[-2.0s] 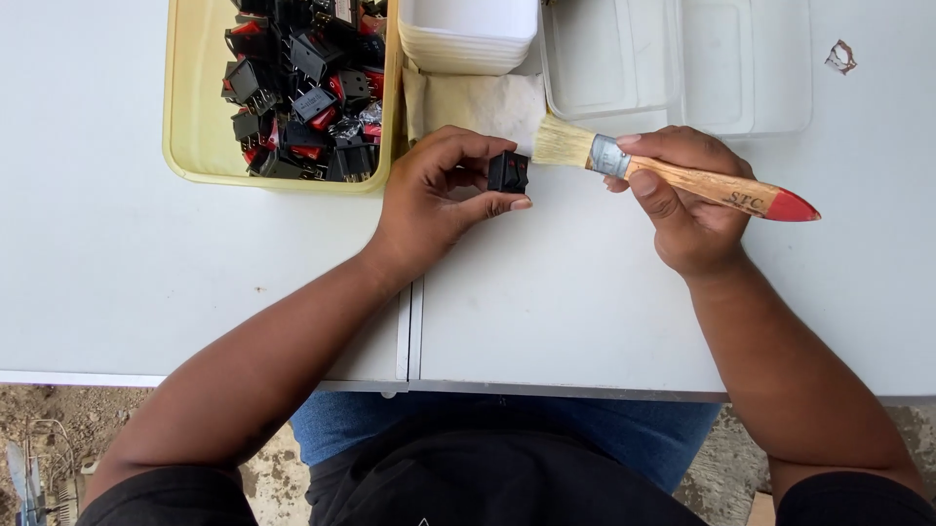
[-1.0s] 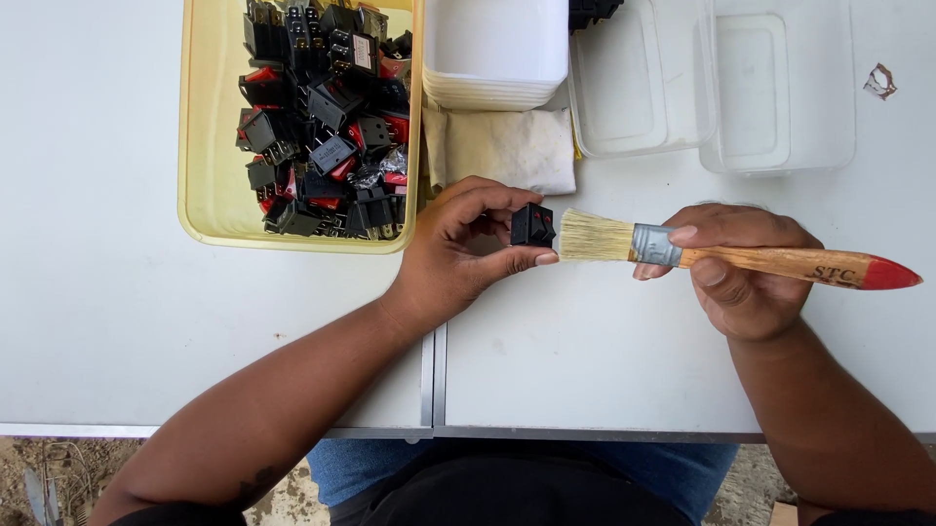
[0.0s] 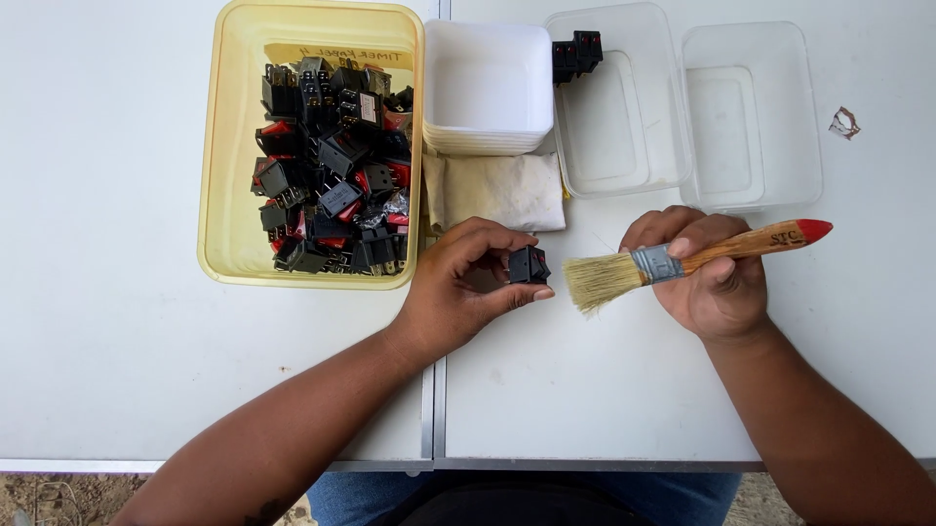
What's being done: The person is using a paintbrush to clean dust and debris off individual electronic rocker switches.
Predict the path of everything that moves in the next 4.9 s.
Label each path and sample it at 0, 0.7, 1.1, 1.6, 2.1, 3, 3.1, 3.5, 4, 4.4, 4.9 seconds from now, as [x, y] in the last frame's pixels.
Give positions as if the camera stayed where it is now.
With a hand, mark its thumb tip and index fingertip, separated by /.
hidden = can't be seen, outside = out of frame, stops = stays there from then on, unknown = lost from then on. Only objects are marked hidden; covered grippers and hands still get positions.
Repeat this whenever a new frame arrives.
wooden paintbrush with red tip: [696, 257] [685, 276] [670, 259] [680, 248] [654, 248] [704, 234] [699, 253] [695, 246] [662, 299] [653, 245] [674, 261]
left hand: [543, 291]/[532, 240] [539, 290]/[529, 246] [539, 293]/[529, 245] [545, 294]/[532, 246] [535, 279]/[521, 229] [531, 281]/[524, 232] [532, 281]/[526, 232] [534, 292]/[529, 243] [532, 274]/[513, 205] [529, 280]/[528, 243] [540, 288]/[522, 217]
right hand: [719, 264]/[672, 252] [678, 289]/[645, 272] [667, 260]/[639, 240] [678, 245]/[645, 221] [624, 254]/[617, 217] [676, 238]/[662, 227] [667, 263]/[656, 241] [661, 247]/[663, 228] [622, 305]/[614, 289] [625, 256]/[620, 239] [631, 251]/[643, 236]

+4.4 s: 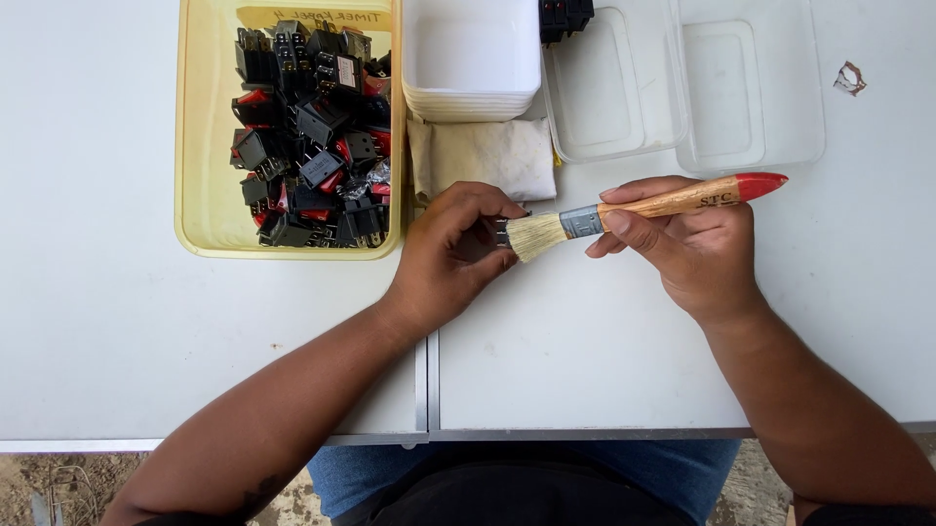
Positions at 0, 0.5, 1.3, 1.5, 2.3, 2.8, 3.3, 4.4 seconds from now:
wooden paintbrush with red tip: [643, 209] [664, 223] [688, 242] [664, 269] [722, 185] [660, 272] [667, 245] [711, 208]
left hand: [518, 250]/[516, 211] [528, 258]/[507, 184] [517, 238]/[525, 193] [506, 231]/[527, 195] [508, 242]/[498, 224] [497, 232]/[529, 217] [503, 234]/[505, 212] [512, 243]/[522, 189]
right hand: [614, 221]/[610, 204] [620, 215]/[632, 199] [632, 235]/[653, 220] [615, 286]/[615, 267] [692, 180]/[699, 160] [616, 286]/[622, 258] [625, 255]/[632, 227] [694, 222]/[682, 195]

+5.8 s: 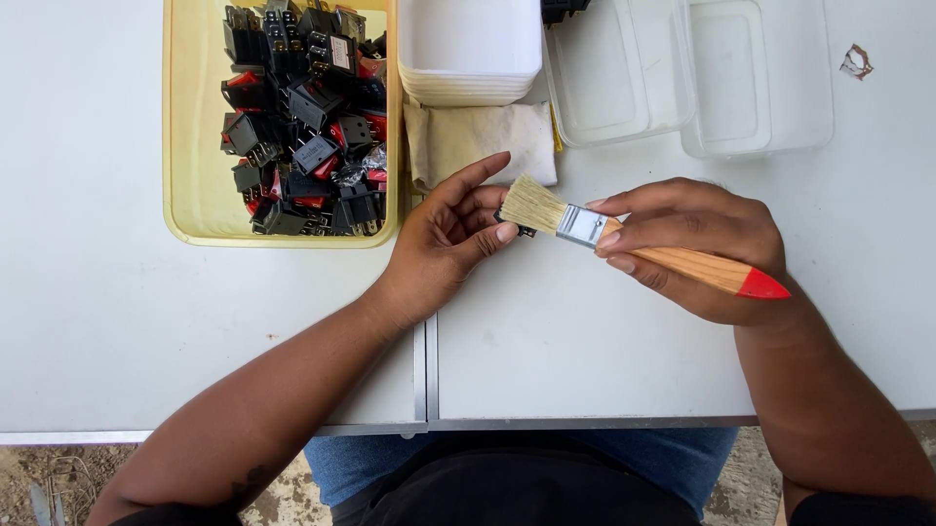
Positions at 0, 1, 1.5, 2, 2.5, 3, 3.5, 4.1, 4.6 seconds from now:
wooden paintbrush with red tip: [641, 247] [721, 215] [724, 213] [778, 246] [636, 285] [648, 271] [616, 267] [612, 268] [605, 271]
black double rocker switch: [515, 219] [548, 262] [542, 250] [544, 250] [547, 287] [542, 266] [544, 268] [566, 276] [539, 236]
left hand: [512, 231]/[504, 159] [543, 287]/[555, 243] [538, 274]/[523, 175] [540, 274]/[532, 184] [545, 312]/[549, 200] [543, 295]/[540, 206] [539, 279]/[554, 234] [552, 285]/[575, 257] [537, 265]/[558, 231]
right hand: [609, 262]/[608, 245] [758, 157]/[681, 211] [684, 192]/[678, 200] [739, 199]/[719, 247] [598, 262]/[539, 273] [568, 286]/[565, 225] [555, 286]/[549, 246] [538, 298]/[543, 242] [540, 274]/[559, 238]

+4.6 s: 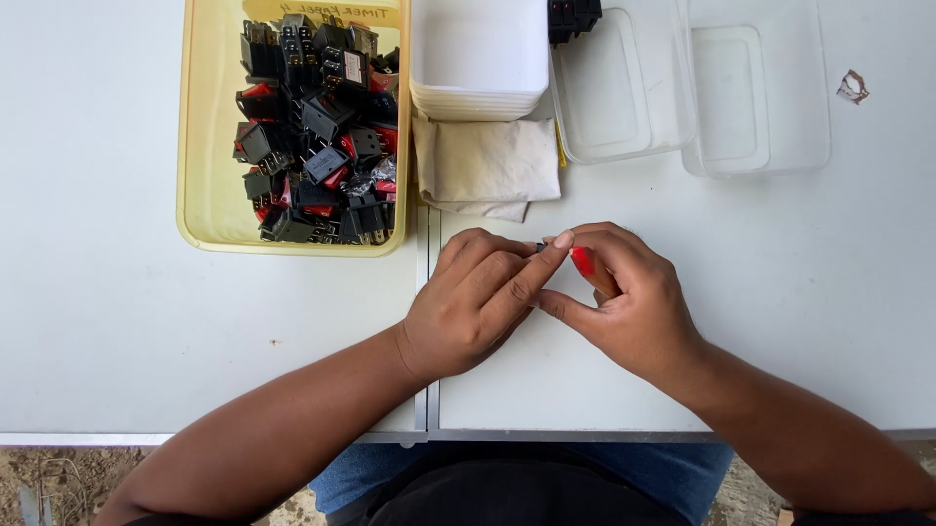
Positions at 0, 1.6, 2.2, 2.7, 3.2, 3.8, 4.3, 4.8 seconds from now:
wooden paintbrush with red tip: [605, 285] outside [661, 21] hidden hidden [820, 266] [785, 268] [777, 270]
black double rocker switch: [541, 250] hidden hidden hidden [616, 26] stops
left hand: [539, 277]/[561, 246] [537, 284]/[556, 261] [540, 291]/[560, 269] [540, 295]/[560, 270] [546, 297]/[562, 280] [538, 305]/[562, 297] [551, 340]/[575, 347] [313, 148]/[290, 96]
right hand: [542, 287]/[560, 252] [582, 53]/outside [566, 53]/outside unknown

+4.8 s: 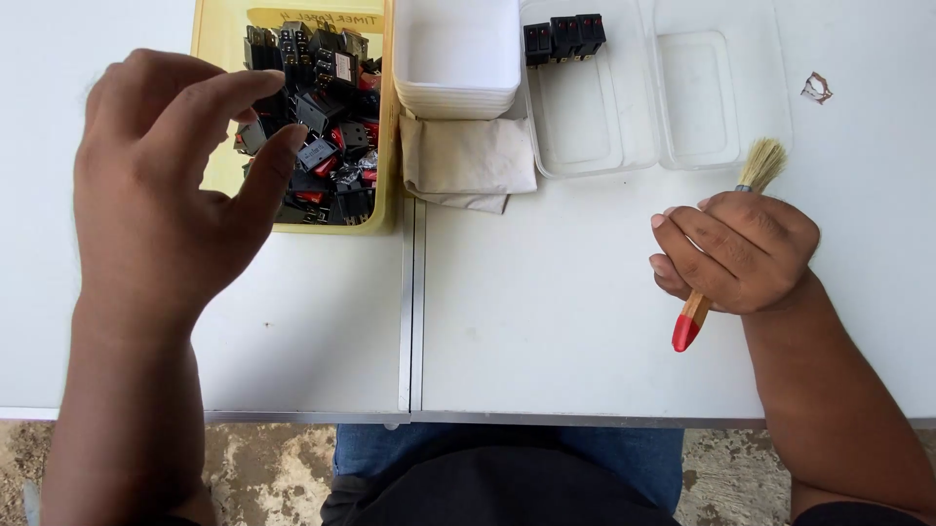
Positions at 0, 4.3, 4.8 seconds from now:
wooden paintbrush with red tip: [727, 248] [652, 303] [654, 295]
right hand: [666, 260]/[658, 229] [590, 279]/[613, 251] [592, 276]/[612, 248]

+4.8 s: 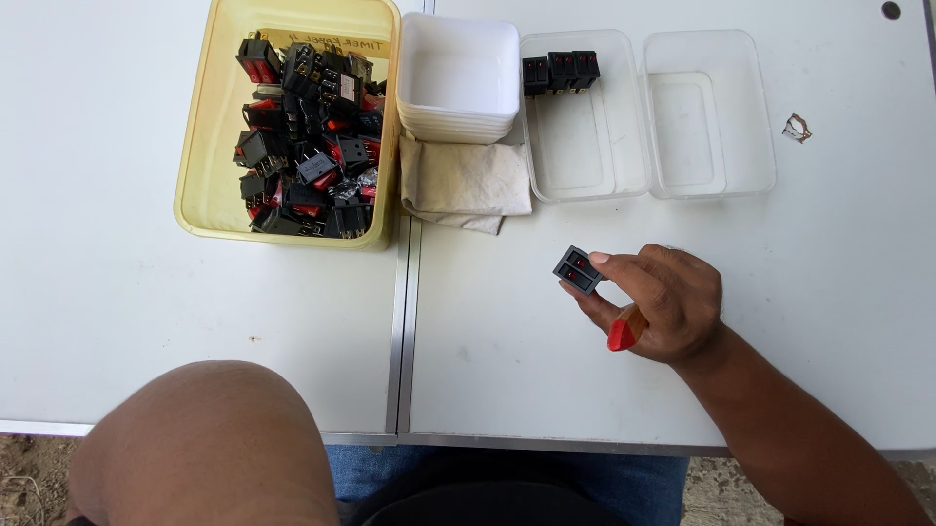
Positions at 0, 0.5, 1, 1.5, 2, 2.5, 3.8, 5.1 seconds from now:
wooden paintbrush with red tip: [641, 317] [643, 317] [650, 313] [609, 302] [716, 261] [689, 258] [681, 299] [728, 255]
black double rocker switch: [579, 270] [582, 270] [597, 268] [561, 264] [536, 212] [535, 228] [541, 247] [554, 252]
right hand: [580, 297]/[600, 268] [583, 292]/[605, 265] [573, 281]/[632, 264] [555, 284]/[579, 260] [808, 275]/[662, 231] [703, 243]/[656, 238] [688, 295]/[652, 275] [734, 222]/[689, 236]

